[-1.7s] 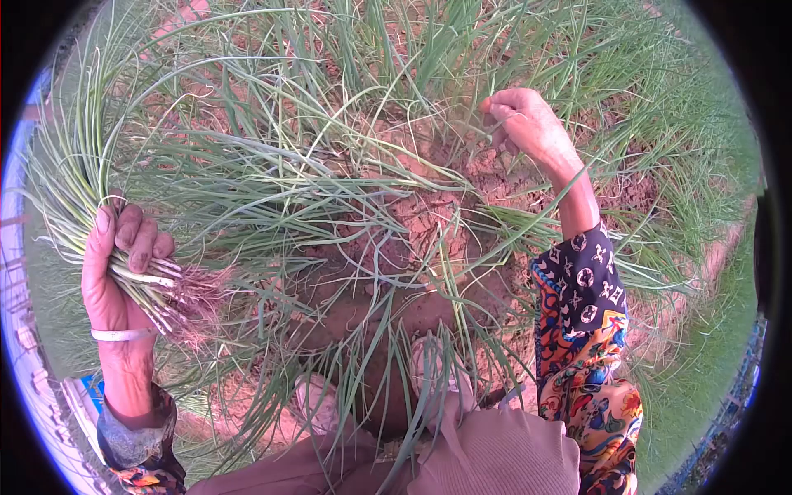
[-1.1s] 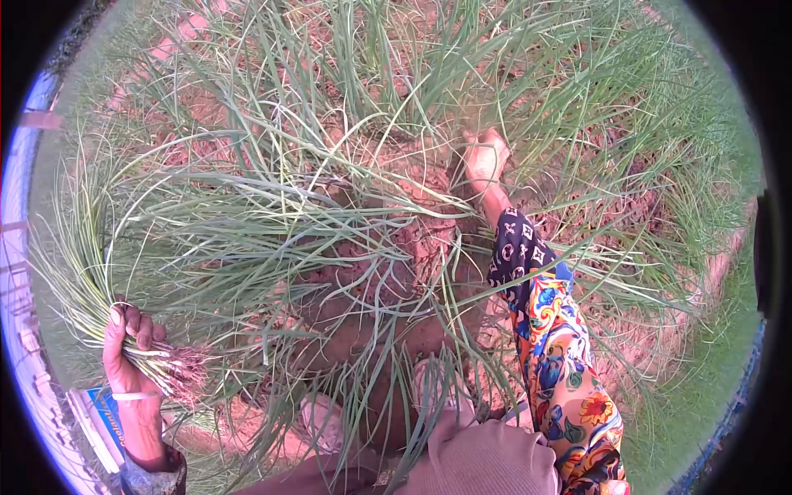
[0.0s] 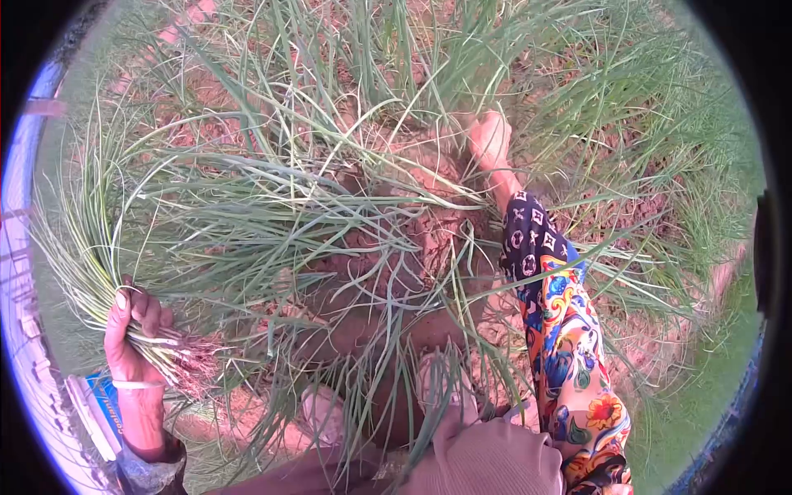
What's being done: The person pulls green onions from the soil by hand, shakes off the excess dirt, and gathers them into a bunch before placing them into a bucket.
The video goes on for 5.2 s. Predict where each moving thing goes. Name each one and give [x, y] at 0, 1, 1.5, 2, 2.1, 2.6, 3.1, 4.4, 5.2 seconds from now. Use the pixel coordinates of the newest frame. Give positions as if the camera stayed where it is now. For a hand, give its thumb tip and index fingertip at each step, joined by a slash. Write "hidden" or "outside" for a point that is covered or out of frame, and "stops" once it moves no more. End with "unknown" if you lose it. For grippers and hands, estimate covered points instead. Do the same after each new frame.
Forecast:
large bunch of green onions: [111, 303] [115, 298] [117, 297] [115, 296] [116, 298] [114, 301] [113, 295] [94, 463] hidden
handful of green onions: [483, 89] [454, 89] [451, 93] [452, 86] [468, 87] [449, 80] [444, 79] hidden hidden
left hand: [118, 299]/[128, 279] [123, 293]/[134, 274] [124, 293]/[135, 271] [120, 291]/[132, 275] [120, 293]/[131, 276] [120, 297]/[132, 282] [118, 292]/[131, 271] [93, 453]/[94, 443] [248, 419]/[244, 406]
right hand: [469, 117]/[478, 119] [433, 128]/[444, 121] [437, 126]/[443, 120] [429, 121]/[443, 121] [438, 116]/[445, 114] [432, 111]/[442, 113] [426, 114]/[435, 111] [187, 339]/[183, 298] [178, 438]/[181, 413]

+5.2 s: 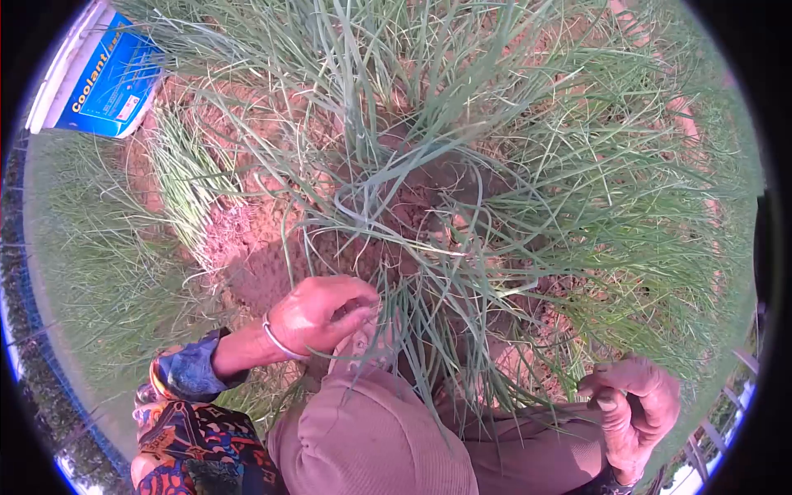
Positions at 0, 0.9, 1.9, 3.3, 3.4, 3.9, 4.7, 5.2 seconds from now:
left hand: [365, 316]/[373, 296] [472, 202]/[471, 198] [492, 203]/[490, 199] [380, 253]/[391, 244] [396, 246]/[407, 235] [401, 214]/[402, 208] [420, 250]/[415, 246] [411, 258]/[419, 255]
right hand: [598, 405]/[605, 376] [604, 421]/[615, 406] [595, 447]/[601, 431] [575, 348]/[576, 346] [576, 348]/[577, 347] [583, 361]/[585, 358] [582, 351]/[583, 349] [583, 347]/[584, 345]

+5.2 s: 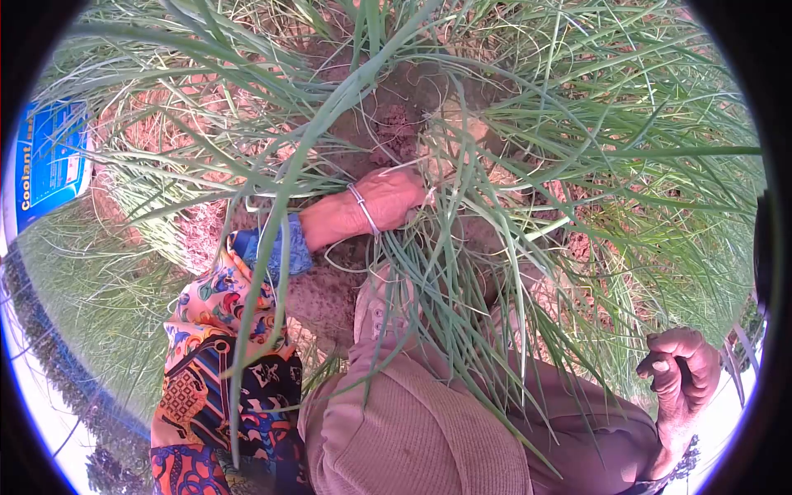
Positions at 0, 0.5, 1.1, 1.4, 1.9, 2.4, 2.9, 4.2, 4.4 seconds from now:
small bunch of green onions: [431, 204] [433, 207] [431, 199] [430, 208] [264, 243] [247, 218] [240, 215] [232, 217] [230, 222]
handful of green onions: hidden hidden hidden hidden hidden hidden hidden [596, 109] [584, 100]
left hand: [407, 209]/[417, 201] [418, 205]/[424, 198] [420, 197]/[429, 189] [420, 208]/[427, 195] [297, 271]/[299, 262] [256, 227]/[270, 230] [255, 217]/[271, 223] stops
right hand: [660, 359]/[659, 344] [662, 360]/[660, 345] [660, 361]/[660, 347] [660, 364]/[659, 352] [601, 239]/[605, 235] [557, 183]/[547, 172] [541, 182]/[535, 179] [587, 150]/[591, 148] [565, 148]/[564, 137]

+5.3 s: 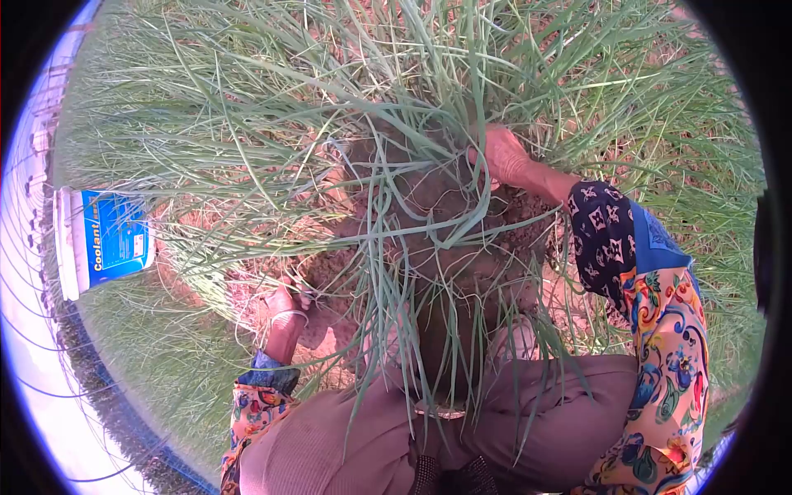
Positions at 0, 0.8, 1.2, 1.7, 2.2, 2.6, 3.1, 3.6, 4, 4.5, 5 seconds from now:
handful of green onions: [476, 99] [467, 106] [436, 91] [439, 110] [427, 109] [427, 108] [475, 98] [445, 91] [453, 93] [459, 91] [357, 141]
left hand: [278, 277]/[287, 281] [278, 276]/[286, 280] [279, 277]/[289, 281] [280, 277]/[289, 282] [281, 276]/[289, 281] [281, 275]/[289, 281] [279, 278]/[288, 283] [277, 280]/[285, 285] [281, 276]/[289, 282] [282, 278]/[289, 284] [286, 261]/[291, 250]
right hand: [470, 155]/[477, 145] [467, 154]/[470, 147] [448, 144]/[455, 135] [439, 156]/[451, 152] [432, 158]/[439, 148] [431, 158]/[436, 147] [462, 146]/[465, 140] [439, 135]/[448, 132] [450, 132]/[457, 132] [457, 143]/[460, 134] [368, 187]/[372, 165]

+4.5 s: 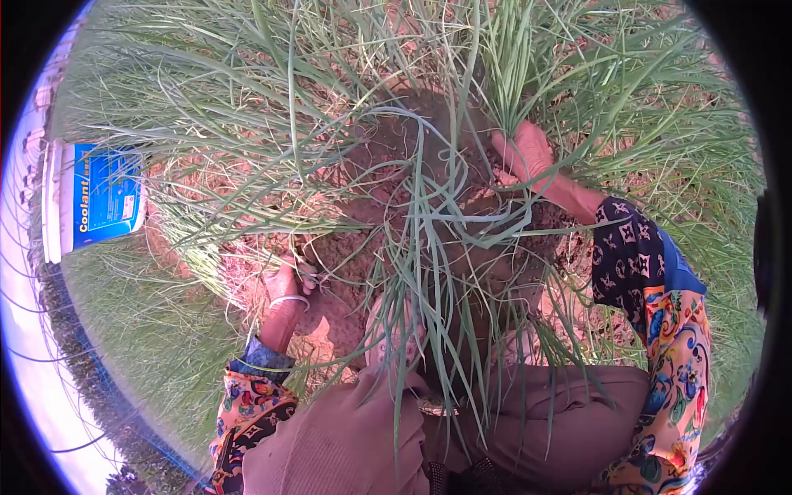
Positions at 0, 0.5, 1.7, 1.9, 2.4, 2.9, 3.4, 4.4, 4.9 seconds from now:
small bunch of green onions: [257, 260] [261, 256] [245, 274] [250, 266] [269, 256] [276, 259] [198, 290] [266, 270] [265, 269]
handful of green onions: [507, 89] [411, 119] hidden hidden hidden hidden hidden hidden hidden
handful of green onions: hidden hidden hidden hidden hidden hidden hidden [550, 117] [546, 133]
left hand: [283, 257]/[291, 265] [311, 245]/[314, 231] [260, 269]/[276, 277] [266, 259]/[276, 267] [301, 256]/[310, 262] [305, 253]/[316, 249] [220, 298]/[243, 299] [285, 262]/[292, 267] [286, 266]/[289, 270]
right hand: [497, 141]/[500, 133] [418, 172]/[422, 148] [486, 162]/[487, 158] [486, 177]/[485, 169] [470, 133]/[474, 129] [451, 114]/[460, 114] [489, 176]/[490, 186] [522, 227]/[504, 202] [536, 178]/[543, 172]

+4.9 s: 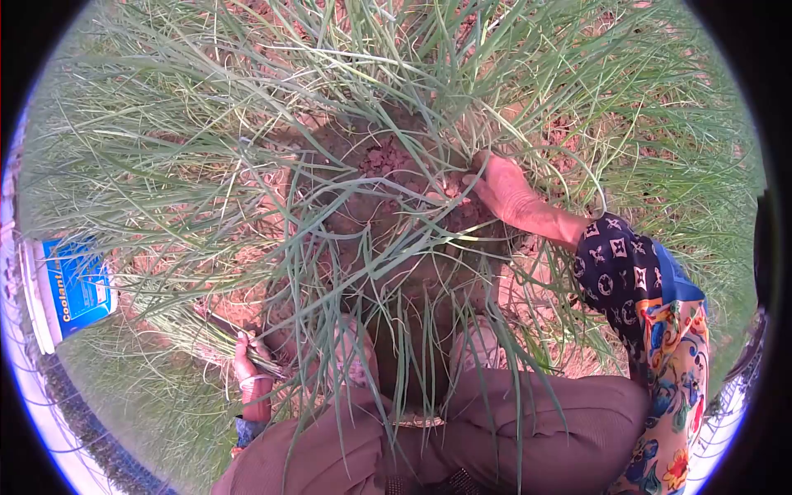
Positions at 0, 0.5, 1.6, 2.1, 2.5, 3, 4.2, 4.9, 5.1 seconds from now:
small bunch of green onions: [220, 342] [219, 343] [221, 343] [221, 343] [220, 343] [220, 342] [167, 361] [136, 392] [189, 377]
handful of green onions: [473, 124] [473, 118] [482, 104] [475, 120] [472, 92] [486, 85] outside hidden hidden
left hand: [239, 334]/[244, 337] [241, 332]/[245, 334] [240, 332]/[248, 334] [241, 332]/[249, 335] [238, 333]/[247, 333] [242, 335]/[251, 336] [183, 356]/[196, 338] [142, 375]/[146, 368] [203, 365]/[209, 361]
right hand: [475, 179]/[482, 169] [477, 170]/[476, 163] [477, 146]/[486, 145] [471, 173]/[475, 165] [452, 131]/[458, 125] [460, 119]/[466, 107] outside [574, 137]/[567, 151] [502, 196]/[499, 189]

